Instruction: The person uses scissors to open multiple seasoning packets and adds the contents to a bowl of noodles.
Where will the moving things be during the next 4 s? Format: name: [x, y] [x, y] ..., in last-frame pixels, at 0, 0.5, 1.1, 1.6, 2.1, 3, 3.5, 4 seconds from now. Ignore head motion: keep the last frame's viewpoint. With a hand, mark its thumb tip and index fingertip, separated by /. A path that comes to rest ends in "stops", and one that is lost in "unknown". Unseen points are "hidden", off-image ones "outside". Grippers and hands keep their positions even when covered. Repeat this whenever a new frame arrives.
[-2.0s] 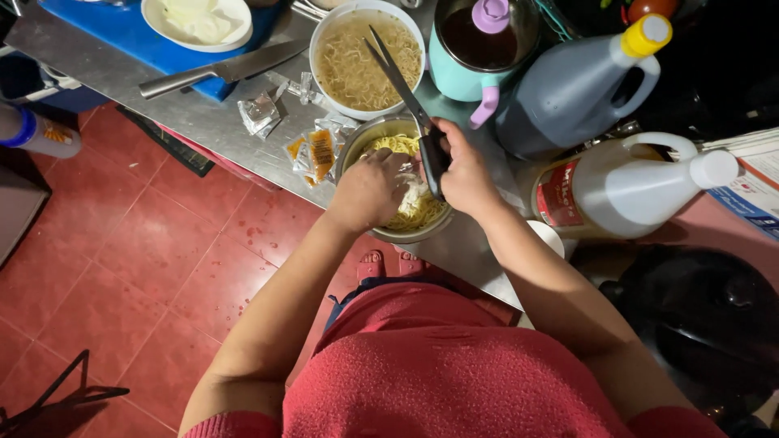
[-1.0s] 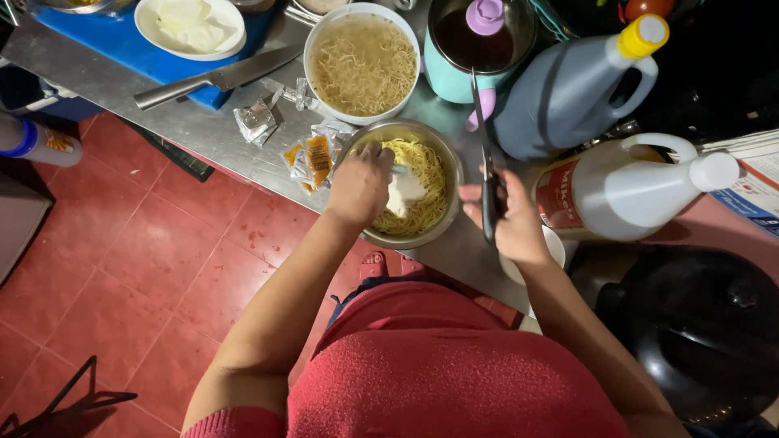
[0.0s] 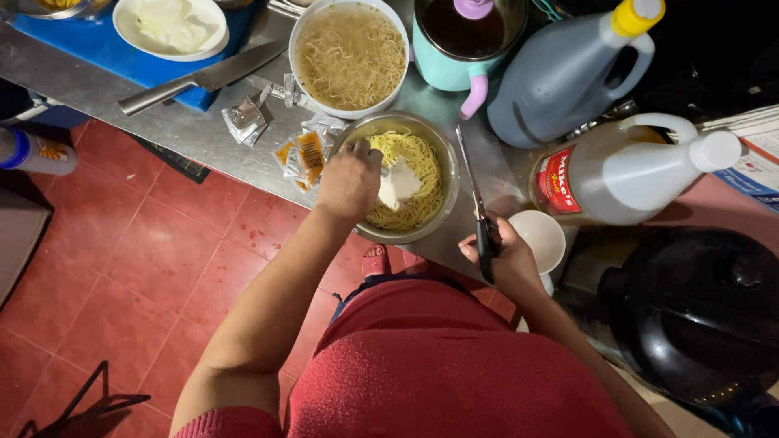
black-handled scissors: [478, 209] [483, 213] [455, 218] [458, 226] [453, 218] [450, 214] [464, 215] [464, 213]
silver foil powder packet: [381, 168] [377, 164] [374, 173] [380, 171] [378, 171] [368, 173] [249, 106] [256, 125]
left hand: [376, 166]/[369, 167] [369, 173]/[360, 170] [361, 176]/[357, 179] [374, 176]/[363, 177] [383, 173]/[364, 177] [378, 173]/[364, 179] [255, 106]/[241, 108] [244, 112]/[215, 122]
right hand: [464, 248]/[479, 209] [465, 252]/[480, 214] [443, 264]/[462, 223] [445, 270]/[466, 231] [443, 266]/[463, 226] [438, 258]/[458, 219] [455, 261]/[474, 221] [453, 263]/[474, 218]

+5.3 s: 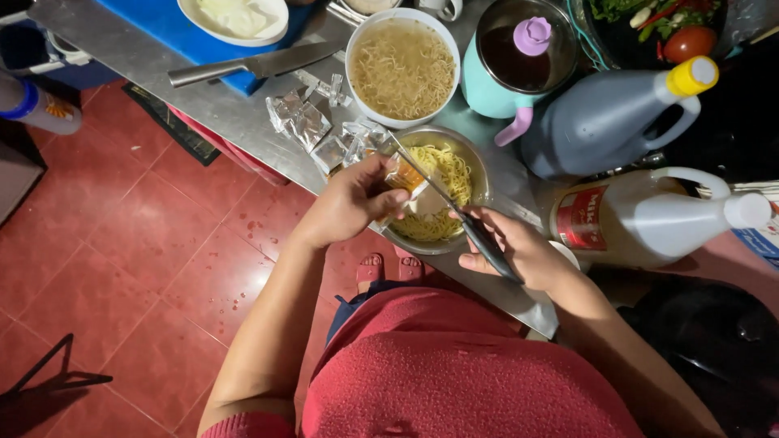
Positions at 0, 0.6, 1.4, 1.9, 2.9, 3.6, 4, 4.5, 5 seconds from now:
black-handled scissors: [455, 208] [450, 205] [414, 154] [336, 104] [509, 241] [485, 237] [490, 249] stops
orange seasoning oil packet: [407, 178] [406, 187] [377, 151] [301, 100] [416, 179] [419, 185] [435, 192] [430, 186] [440, 181]
left hand: [404, 197]/[404, 178] [406, 207]/[408, 189] [382, 175]/[387, 153] [313, 125]/[307, 107] [397, 202]/[394, 183] [409, 185]/[396, 184] [430, 177]/[413, 190] [431, 169]/[419, 171] [438, 159]/[427, 160]
right hand: [455, 262]/[451, 215] [460, 253]/[457, 234] [423, 208]/[443, 191] [345, 140]/[366, 134] [483, 264]/[502, 243] [480, 253]/[490, 243] [436, 175]/[433, 170] [441, 166]/[439, 155] [443, 151]/[439, 149]

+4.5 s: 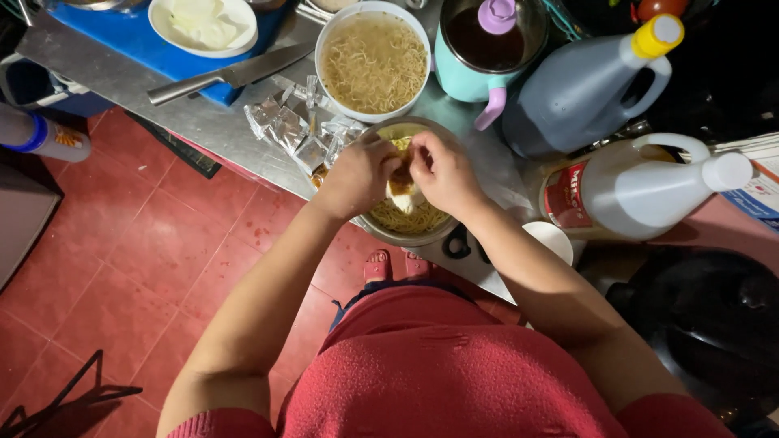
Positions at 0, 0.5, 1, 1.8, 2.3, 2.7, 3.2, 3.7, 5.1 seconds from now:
orange seasoning oil packet: [402, 176] [408, 170] [403, 164] [404, 159] [401, 165] [403, 164] [404, 168] [406, 170] [408, 162]
left hand: [401, 160]/[391, 163] [407, 149]/[398, 151] [409, 150]/[397, 146] [419, 163]/[403, 167] [415, 165]/[400, 165] [417, 165]/[403, 168] [411, 168]/[400, 165] [410, 172]/[399, 171] [408, 162]/[401, 160]
right hand: [414, 155]/[411, 144] [410, 141]/[405, 138] [407, 135]/[405, 143] [406, 135]/[404, 137] [403, 137]/[403, 137] [407, 144]/[404, 140] [407, 149]/[404, 148] [405, 152]/[403, 150] [402, 161]/[407, 143]

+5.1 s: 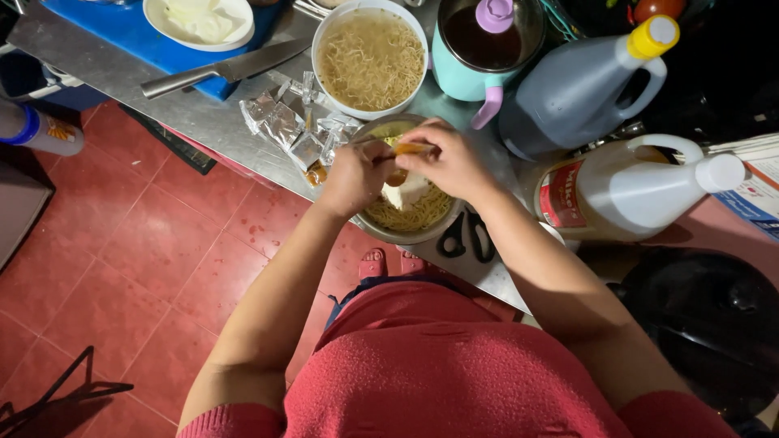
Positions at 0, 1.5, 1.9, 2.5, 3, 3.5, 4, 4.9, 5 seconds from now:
orange seasoning oil packet: [403, 159] [402, 168] [407, 161] [419, 159] [418, 173] [412, 179] [402, 183] [410, 175] [412, 174]
left hand: [403, 160]/[397, 157] [412, 171]/[400, 167] [409, 166]/[403, 161] [440, 186]/[432, 189] [435, 183]/[430, 205] [420, 178]/[423, 201] [441, 186]/[434, 212] [429, 175]/[434, 192] [420, 175]/[423, 192]
right hand: [397, 158]/[402, 141] [393, 149]/[391, 146] [426, 161]/[424, 159] [444, 170]/[447, 178] [438, 194]/[443, 195] [435, 209]/[428, 230] [441, 196]/[430, 207] [435, 195]/[424, 206] [436, 200]/[430, 215]

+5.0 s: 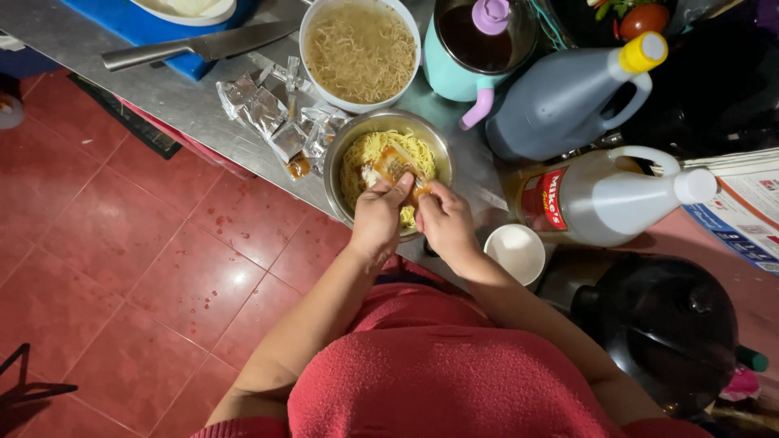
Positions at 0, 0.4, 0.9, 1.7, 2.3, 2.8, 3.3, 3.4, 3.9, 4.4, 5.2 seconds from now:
orange seasoning oil packet: [400, 169] [400, 163] [403, 167] [401, 174] [408, 171] [420, 166] [401, 181] [401, 179] [389, 173] [397, 165] [398, 174]
left hand: [409, 171]/[410, 188] [426, 175]/[420, 197] [408, 166]/[414, 170] [396, 161]/[402, 176] [412, 164]/[411, 165] [417, 184]/[420, 193] [397, 166]/[402, 174] [395, 161]/[401, 171] [395, 164]/[407, 170] [398, 176]/[407, 182] [390, 173]/[399, 179]
right hand: [423, 197]/[416, 212] [426, 190]/[418, 209] [423, 209]/[415, 217] [421, 207]/[410, 213] [418, 204]/[417, 205] [426, 202]/[420, 213] [409, 216]/[408, 224] [407, 213]/[402, 219] [404, 214]/[410, 225] [411, 209]/[407, 204] [413, 212]/[409, 216]

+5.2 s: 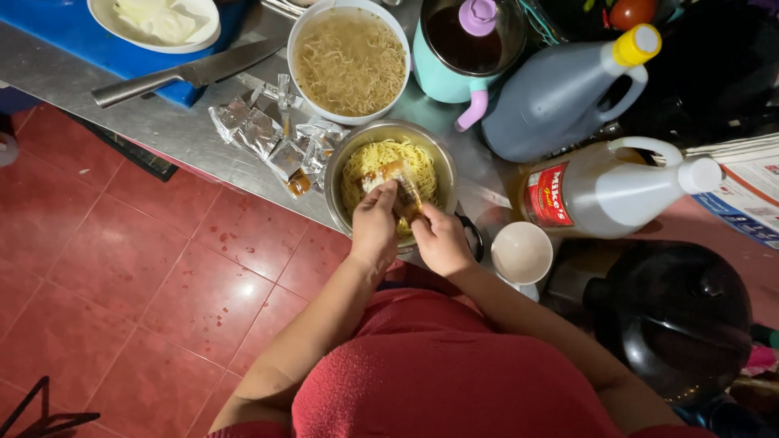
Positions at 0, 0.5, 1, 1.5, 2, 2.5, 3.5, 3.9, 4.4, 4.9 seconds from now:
orange seasoning oil packet: [400, 186] [398, 190] [399, 178] [373, 197] [277, 148] [243, 124] [232, 135] stops
dark sauce packet with silver edges: [286, 158] [286, 158] [286, 158] [286, 158] [286, 158] [286, 158] [274, 146] [401, 196] [407, 191] [406, 198]
left hand: [392, 184]/[401, 189] [390, 173]/[400, 176] [411, 186]/[414, 197] [372, 217]/[361, 212] [260, 153]/[261, 149] [230, 135]/[220, 119] [291, 165]/[267, 148] [412, 222]/[402, 185] [407, 193]/[405, 188] [406, 192]/[399, 192]
right hand: [418, 221]/[415, 226] [413, 224]/[410, 232] [418, 214]/[413, 226] [450, 215]/[440, 223] [449, 216]/[441, 223] [448, 227]/[439, 233] [440, 210]/[461, 206] [419, 199]/[425, 187] [424, 188]/[422, 193] [412, 197]/[417, 188]

